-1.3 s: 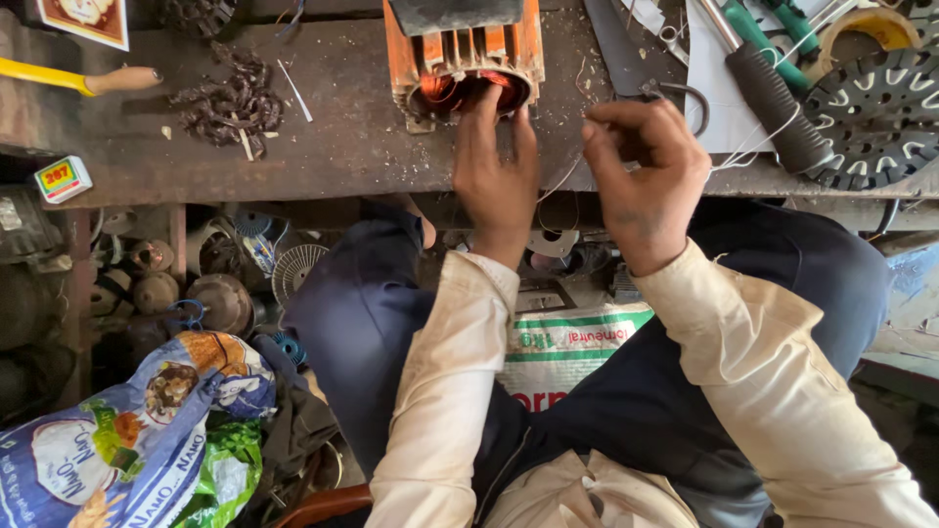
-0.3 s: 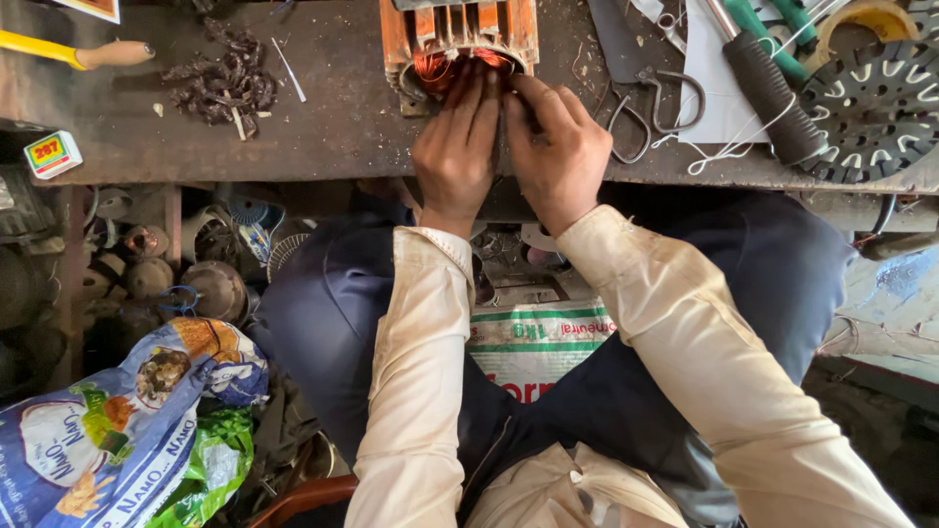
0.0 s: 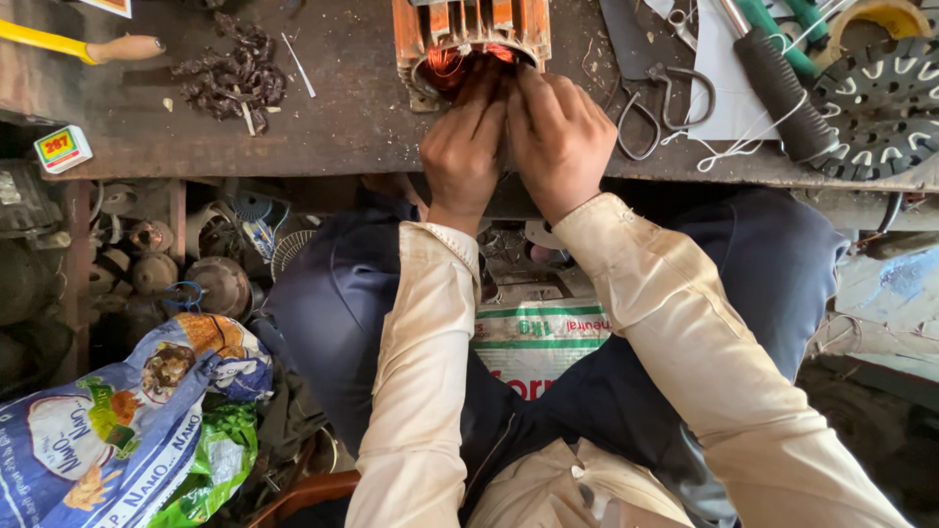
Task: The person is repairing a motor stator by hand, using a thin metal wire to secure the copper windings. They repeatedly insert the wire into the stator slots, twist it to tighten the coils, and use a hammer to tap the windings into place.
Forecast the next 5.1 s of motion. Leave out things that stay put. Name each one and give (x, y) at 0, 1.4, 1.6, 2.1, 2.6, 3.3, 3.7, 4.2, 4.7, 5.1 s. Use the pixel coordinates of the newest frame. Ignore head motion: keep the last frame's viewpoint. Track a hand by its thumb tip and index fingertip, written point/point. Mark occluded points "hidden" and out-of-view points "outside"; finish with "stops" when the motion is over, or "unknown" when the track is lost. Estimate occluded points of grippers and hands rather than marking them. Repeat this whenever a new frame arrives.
orange finned motor stator: (471, 40) (471, 40) (471, 40) (471, 40) (471, 40) (471, 40) (471, 40) (471, 40) (472, 1) outside
left hand: (500, 106)/(500, 92) (469, 104)/(491, 112) (456, 97)/(483, 114) (458, 115)/(483, 121) (467, 128)/(487, 106) (479, 130)/(474, 105) (478, 117)/(478, 100) (462, 125)/(470, 96) (480, 60)/outside outside
right hand: (517, 87)/(524, 70) (485, 151)/(487, 145) (497, 141)/(495, 135) (523, 92)/(525, 95) (498, 113)/(505, 113) (492, 103)/(484, 138) (519, 128)/(519, 114) (537, 120)/(539, 113) outside outside

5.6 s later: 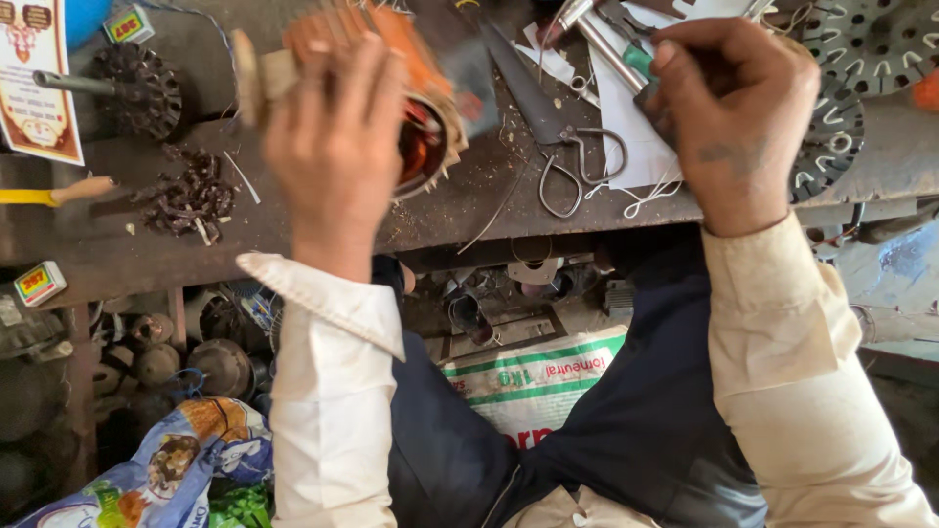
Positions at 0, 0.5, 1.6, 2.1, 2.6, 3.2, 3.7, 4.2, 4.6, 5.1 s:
orange finned motor stator: (384, 95) (401, 115) (397, 132) (397, 132) (397, 132) (397, 132) (421, 156) (427, 155) (430, 158) (425, 176)
white binding cord: (651, 195) (707, 180) (617, 268) (577, 268) (646, 354) (559, 298) (399, 330) (334, 333) (347, 307) (360, 324)
left hand: (375, 76)/(388, 51) (427, 173)/(444, 142) (566, 308)/(572, 289) (573, 327)/(575, 319) (595, 373)/(613, 326) (483, 320)/(499, 315) (354, 303)/(354, 299) (369, 168)/(362, 156) (370, 160)/(367, 153) (364, 169)/(370, 161)
right hand: (663, 51)/(665, 46) (733, 120)/(749, 114) (621, 290)/(621, 287) (649, 348)/(655, 345) outside (632, 267)/(611, 264) (428, 258)/(429, 209) (428, 235)/(444, 213) (435, 239)/(433, 217) (430, 231)/(420, 219)

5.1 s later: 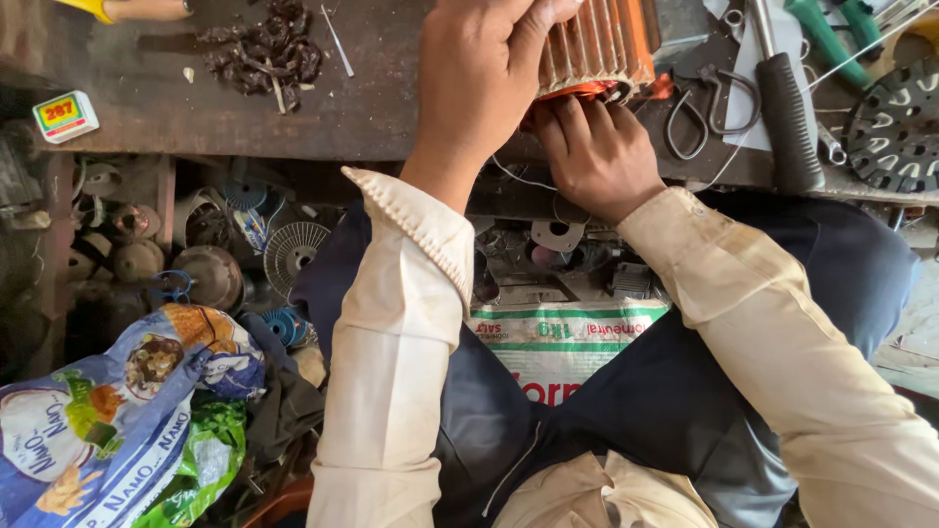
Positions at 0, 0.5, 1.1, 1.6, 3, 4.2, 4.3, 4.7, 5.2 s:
orange finned motor stator: (590, 44) (587, 45) (567, 48) stops
white binding cord: (525, 179) (545, 187) (572, 199) (597, 254) (570, 178) (575, 151) (578, 149) (575, 139) (575, 157)
right hand: (553, 125)/(547, 106) (528, 132)/(545, 107) (592, 191)/(614, 146) (625, 273)/(612, 244) (579, 143)/(581, 126) (570, 127)/(578, 115) (569, 125)/(576, 116) (573, 124)/(565, 111) (590, 196)/(583, 183)

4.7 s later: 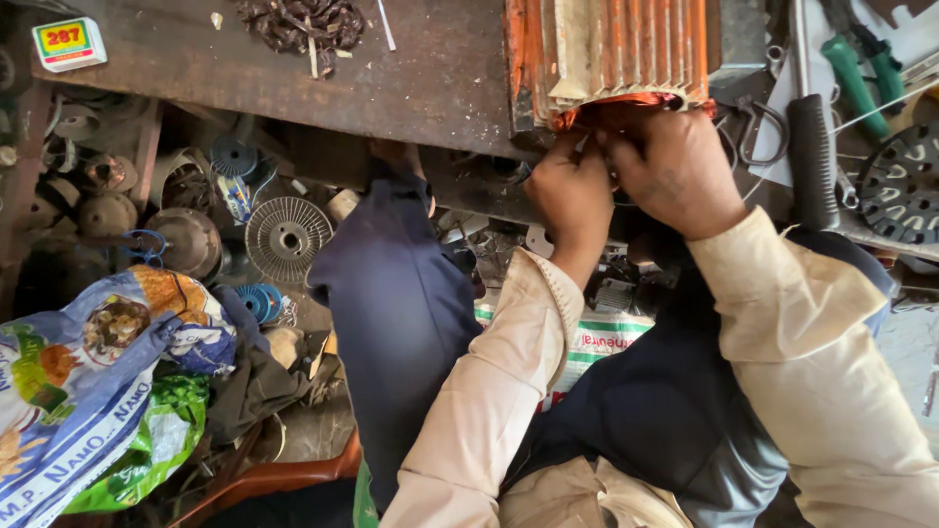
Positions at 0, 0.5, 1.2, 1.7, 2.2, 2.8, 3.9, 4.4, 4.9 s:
white binding cord: (605, 153) (604, 170) (579, 183) (584, 185) (570, 173) (552, 156) (584, 156) (582, 138) (576, 149)
left hand: (594, 133)/(592, 125) (598, 208)/(590, 211) (578, 205)/(577, 209) (573, 214)/(571, 211) (555, 194)/(578, 209) (543, 178)/(550, 177) (578, 151)/(569, 134) (591, 137)/(578, 127) (594, 156)/(580, 152)
right hand: (609, 137)/(602, 122) (618, 210)/(612, 197) (613, 149)/(610, 125) (623, 161)/(623, 144) (601, 232)/(585, 201) (615, 132)/(629, 118) (600, 151)/(610, 144) (612, 150)/(606, 129) (658, 177)/(654, 145)

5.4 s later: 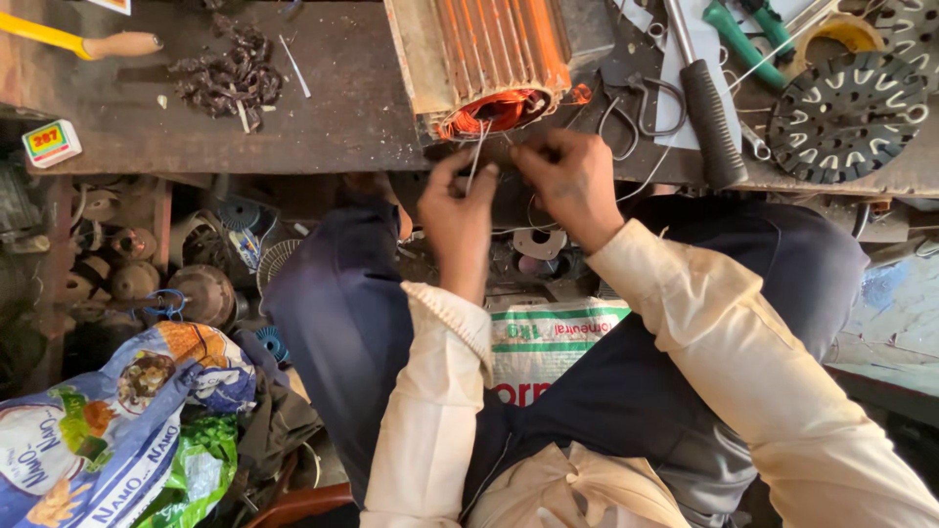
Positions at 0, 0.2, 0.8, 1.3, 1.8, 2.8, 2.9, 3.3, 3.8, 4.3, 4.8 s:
white binding cord: (478, 154) (494, 150) (527, 162) (528, 157) (515, 154) (509, 139) (511, 142) (517, 150) (525, 146) (527, 145) (517, 153)
left hand: (492, 169)/(482, 156) (480, 168)/(474, 155) (498, 141)/(480, 117) (505, 152)/(506, 128) (507, 173)/(517, 177) (485, 171)/(486, 159) (483, 176)/(478, 153) (513, 182)/(513, 146) (518, 163)/(513, 152) (523, 157)/(511, 146) (515, 164)/(514, 158)
right hand: (516, 156)/(521, 159) (534, 185)/(540, 181) (564, 177)/(567, 171) (550, 172)/(553, 162) (540, 167)/(542, 157) (554, 154)/(547, 157) (552, 159)/(546, 162) (538, 178)/(532, 167) (561, 160)/(557, 151) (565, 153)/(559, 149) (540, 154)/(524, 152)

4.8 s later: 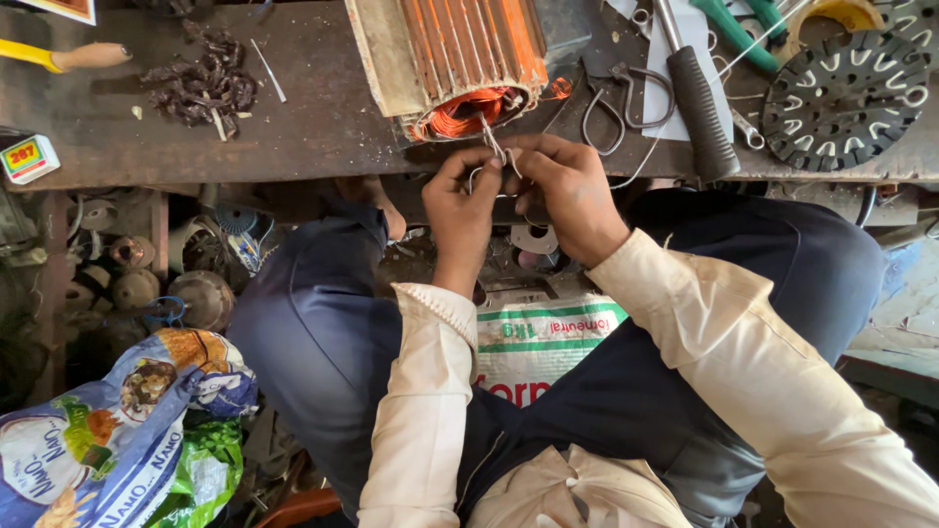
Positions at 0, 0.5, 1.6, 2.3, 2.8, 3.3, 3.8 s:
left hand: (496, 160)/(495, 154) (478, 152)/(473, 151) (485, 169)/(486, 166) (487, 167)/(483, 166) (481, 168)/(475, 164) (488, 167)/(483, 153) (484, 161)/(485, 154)

